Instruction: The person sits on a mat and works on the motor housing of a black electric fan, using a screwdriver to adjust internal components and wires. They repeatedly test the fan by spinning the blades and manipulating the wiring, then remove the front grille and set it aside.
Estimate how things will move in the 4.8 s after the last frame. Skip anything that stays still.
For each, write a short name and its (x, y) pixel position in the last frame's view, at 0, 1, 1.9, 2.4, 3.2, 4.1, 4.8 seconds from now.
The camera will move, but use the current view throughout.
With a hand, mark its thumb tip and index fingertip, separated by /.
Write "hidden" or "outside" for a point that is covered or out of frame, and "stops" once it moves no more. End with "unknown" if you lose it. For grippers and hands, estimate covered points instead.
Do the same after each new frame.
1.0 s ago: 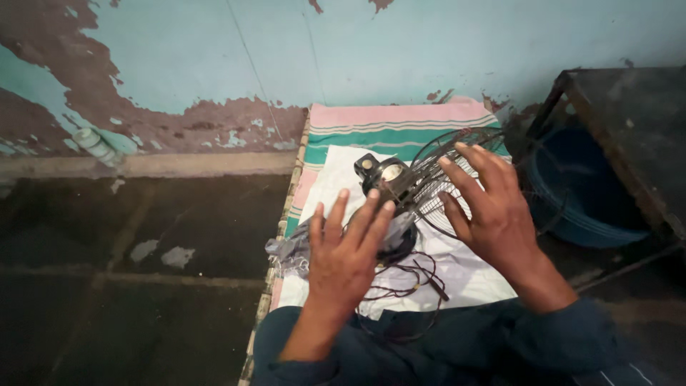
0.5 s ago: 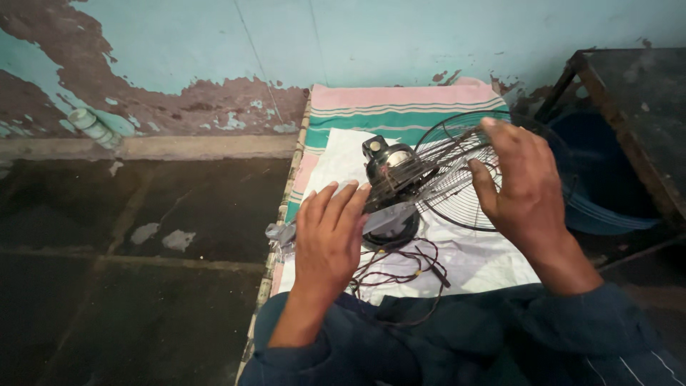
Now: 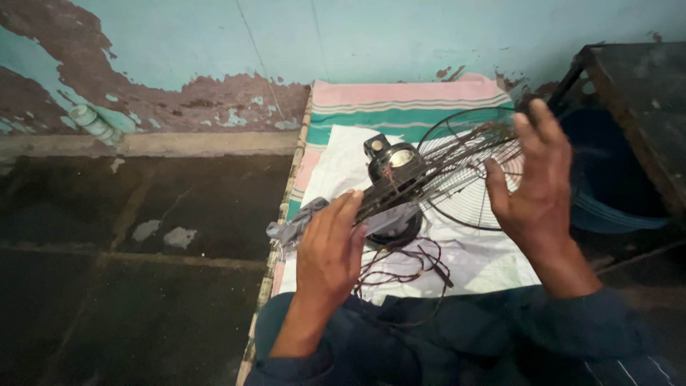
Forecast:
black electric table fan: (401, 187) (408, 190) (418, 187) (396, 173) (405, 169) (401, 168) (408, 165)
dark-handled screwdriver: (442, 276) (442, 276) (442, 276) (442, 276) (442, 276) hidden (473, 244)
left hand: (363, 230)/(356, 195) (378, 209)/(386, 187) (393, 198)/(401, 185) (361, 191)/(365, 163) (366, 243)/(312, 210) (323, 250)/(330, 225) (397, 271)/(390, 249)
right hand: (492, 163)/(518, 119) (495, 163)/(499, 129) (507, 155)/(496, 122) (467, 145)/(462, 111) (480, 227)/(487, 209) (439, 263)/(441, 257) (467, 254)/(475, 249)

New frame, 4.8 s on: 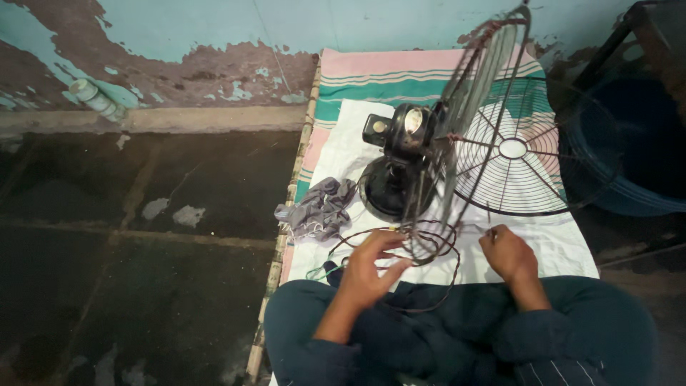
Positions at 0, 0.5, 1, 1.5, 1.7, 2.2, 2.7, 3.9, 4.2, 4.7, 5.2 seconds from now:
dark-handled screwdriver: (492, 229) (482, 236) (472, 242) (463, 248) (458, 252) (456, 247) (456, 250) (373, 249) (374, 249) (402, 273) (381, 242)
twisted power cord: (409, 249) (409, 249) (409, 249) (406, 245) (405, 250) (389, 239) (391, 241) (392, 233) (391, 232) (396, 236) (399, 235)
left hand: (410, 262)/(403, 237) (475, 285)/(472, 233) (382, 228)/(378, 214) (373, 258)/(369, 226) (364, 230)/(367, 221) (328, 212)/(328, 209) (337, 229)/(334, 226) (341, 227)/(342, 224) (341, 222)/(342, 221) (343, 212)/(343, 213) (343, 217)/(345, 218)
right hand: (484, 239)/(492, 233) (502, 226)/(501, 212) (484, 234)/(489, 227) (456, 255)/(463, 249) (447, 261)/(460, 255) (449, 255)/(460, 252) (449, 256)/(460, 253) (376, 260)/(380, 256) (379, 259)/(382, 258) (402, 283)/(407, 280) (374, 251)/(375, 247)

